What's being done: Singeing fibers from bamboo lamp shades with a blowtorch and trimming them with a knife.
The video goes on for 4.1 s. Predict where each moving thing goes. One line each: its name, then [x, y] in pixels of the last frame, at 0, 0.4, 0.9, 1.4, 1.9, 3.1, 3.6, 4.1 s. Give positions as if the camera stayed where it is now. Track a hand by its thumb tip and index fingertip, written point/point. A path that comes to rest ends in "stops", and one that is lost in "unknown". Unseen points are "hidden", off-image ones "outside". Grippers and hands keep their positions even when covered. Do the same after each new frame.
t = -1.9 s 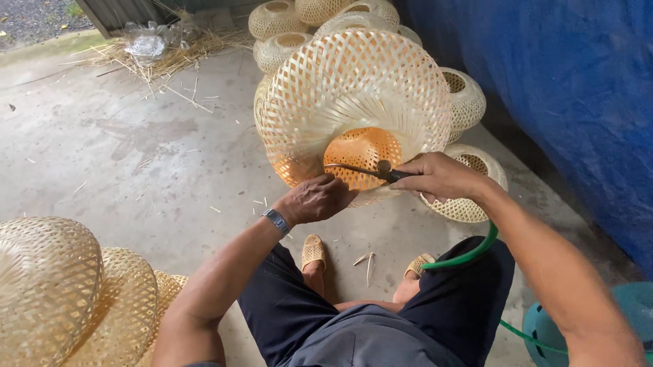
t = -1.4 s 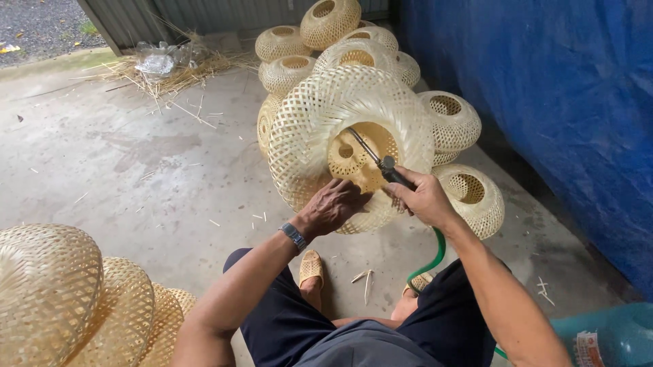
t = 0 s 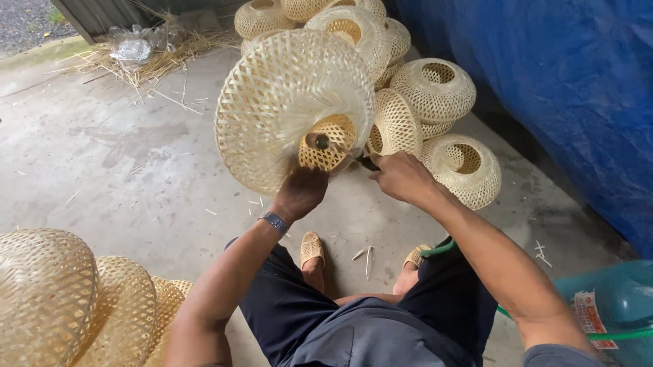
gas blowtorch with green hose: [353, 154] [363, 161] [389, 193] [389, 212] [392, 203] [386, 204] [381, 216] [386, 207]
woven bamboo lamp shade: [294, 112] [272, 119] [241, 125] [276, 160] [259, 128] [243, 140] [244, 119] [248, 129]
left hand: [318, 185]/[318, 182] [304, 187]/[312, 171] [273, 152]/[255, 137] [249, 148]/[257, 141] [222, 146]/[231, 134] [215, 153]/[226, 136] [201, 145]/[210, 124] [200, 150]/[219, 130]
right hand: [371, 175]/[374, 167] [389, 187]/[383, 165] [416, 232]/[412, 208] [417, 242]/[417, 219] [415, 242]/[415, 223] [408, 240]/[406, 223] [409, 246]/[403, 228] [413, 237]/[411, 219]

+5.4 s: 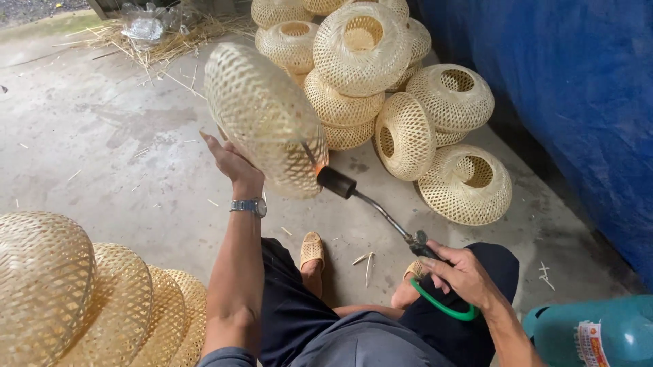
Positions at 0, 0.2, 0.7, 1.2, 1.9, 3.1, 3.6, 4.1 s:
gas blowtorch with green hose: [398, 226] [405, 215] [400, 220] [403, 219] [395, 216] [396, 208] [416, 194] [440, 174]
woven bamboo lamp shade: [266, 120] [257, 114] [264, 126] [271, 116] [264, 125] [265, 133] [267, 148] [269, 142]
left hand: [205, 141]/[244, 122] [209, 143]/[220, 126] [208, 139]/[241, 125] [198, 135]/[234, 114] [217, 145]/[236, 128] [239, 148]/[251, 144] [262, 145]/[266, 148] [269, 152]/[256, 155]
right hand: [428, 259]/[419, 251] [429, 255]/[427, 237] [427, 257]/[421, 239] [433, 256]/[425, 242] [422, 255]/[419, 234] [426, 243]/[422, 223] [455, 226]/[447, 205] [483, 204]/[476, 182]

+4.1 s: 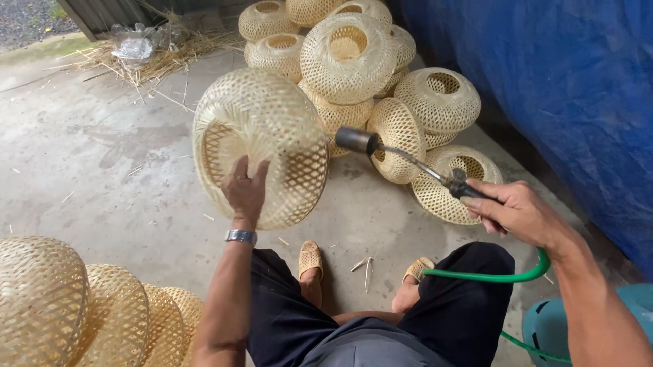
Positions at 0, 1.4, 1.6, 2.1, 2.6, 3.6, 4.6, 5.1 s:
gas blowtorch with green hose: [431, 172] [477, 153] [475, 151] [471, 155] [457, 147] [459, 166] [441, 161] [440, 188]
woven bamboo lamp shade: [261, 148] [294, 192] [283, 194] [266, 182] [279, 181] [269, 168] [266, 170] [256, 148]
left hand: [261, 158]/[249, 161] [239, 182]/[248, 171] [237, 186]/[247, 175] [240, 187]/[251, 176] [216, 227]/[230, 213] [206, 240]/[224, 222] [213, 185]/[232, 168] [215, 186]/[232, 170]
right hand: [473, 200]/[466, 179] [526, 180]/[510, 163] [522, 177]/[509, 164] [518, 177]/[508, 168] [507, 174]/[487, 159] [506, 188]/[492, 183] [477, 179]/[464, 172] [479, 208]/[471, 193]

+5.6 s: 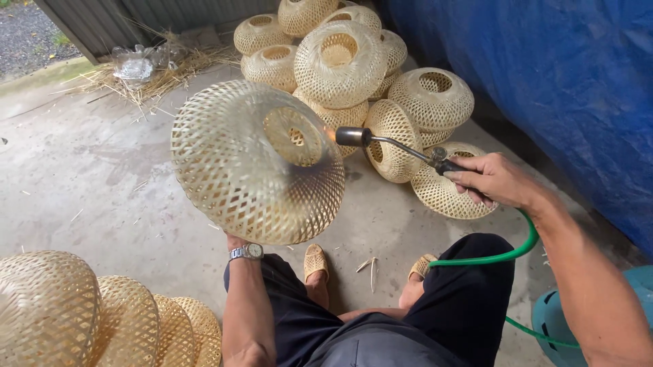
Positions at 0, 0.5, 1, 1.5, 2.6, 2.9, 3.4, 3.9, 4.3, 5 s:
gas blowtorch with green hose: [418, 155] [403, 142] [392, 157] [388, 181] [394, 179] [407, 187] [434, 157] [422, 168] [417, 185] [421, 139]
woven bamboo lamp shade: [258, 162] [272, 172] [269, 168] [258, 162] [225, 144] [207, 135] [232, 157] [264, 164] [262, 165] [288, 181]
left hand: [220, 201]/[237, 183] [225, 198]/[242, 185] [218, 177]/[231, 173] [206, 180]/[223, 168] [199, 193]/[212, 175] [204, 193]/[219, 176] [206, 188]/[226, 173] [208, 194]/[229, 183] [210, 197]/[228, 185] [237, 183]/[250, 178]
right hand: [453, 179]/[444, 163] [438, 166]/[429, 149] [438, 176]/[420, 160] [438, 197]/[420, 178] [441, 199]/[427, 178] [452, 206]/[438, 187] [472, 177]/[455, 171] [467, 177]/[456, 179] [459, 197]/[449, 180] [469, 159]/[450, 148]

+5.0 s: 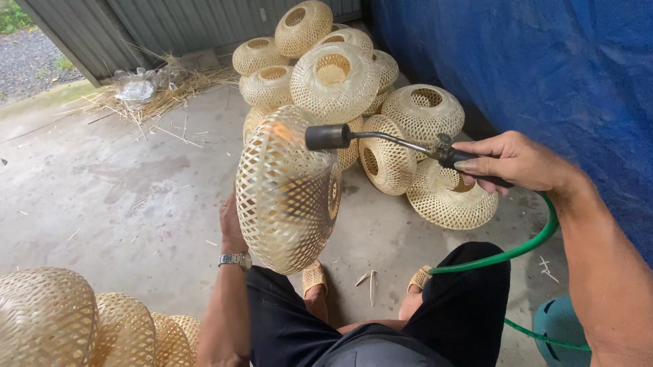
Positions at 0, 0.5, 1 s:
gas blowtorch with green hose: [418, 147] [409, 199] [418, 155]
woven bamboo lamp shade: [288, 190] [270, 173] [273, 176]
left hand: [236, 192]/[249, 186] [222, 192]/[238, 179] [224, 206]/[244, 193]
right hand: [466, 166]/[447, 156] [459, 212]/[440, 195] [455, 177]/[445, 157]

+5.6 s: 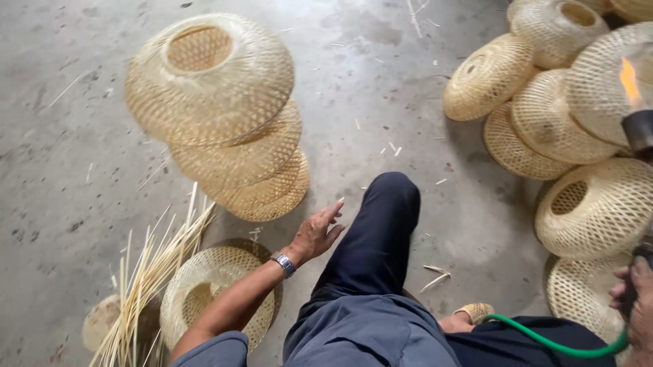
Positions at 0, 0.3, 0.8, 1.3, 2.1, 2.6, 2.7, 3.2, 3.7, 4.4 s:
gas blowtorch with green hose: [647, 219] outside outside outside outside [636, 230] [632, 227] [581, 222] [521, 219] [537, 221]
woven bamboo lamp shade: [596, 207] [596, 207] [596, 207] [598, 195] [515, 215] [443, 240] [441, 244] [471, 175] [504, 160] [489, 148]
left hand: [342, 228]/[342, 199] [429, 212]/[441, 186] [510, 234]/[507, 221] [571, 187]/[553, 189] [541, 227]/[523, 224] [441, 257]/[441, 239] [435, 258]/[438, 240] [447, 222]/[462, 205] [476, 230]/[502, 202] [499, 223]/[516, 212]
right hand: [639, 284]/[618, 286] [639, 270]/[639, 258] [647, 274]/outside [629, 269]/[634, 264] [623, 259]/[633, 257] [611, 258]/[622, 252] [608, 257]/[619, 252] [568, 257]/[572, 249] [511, 261]/[529, 249] [516, 260]/[544, 250]

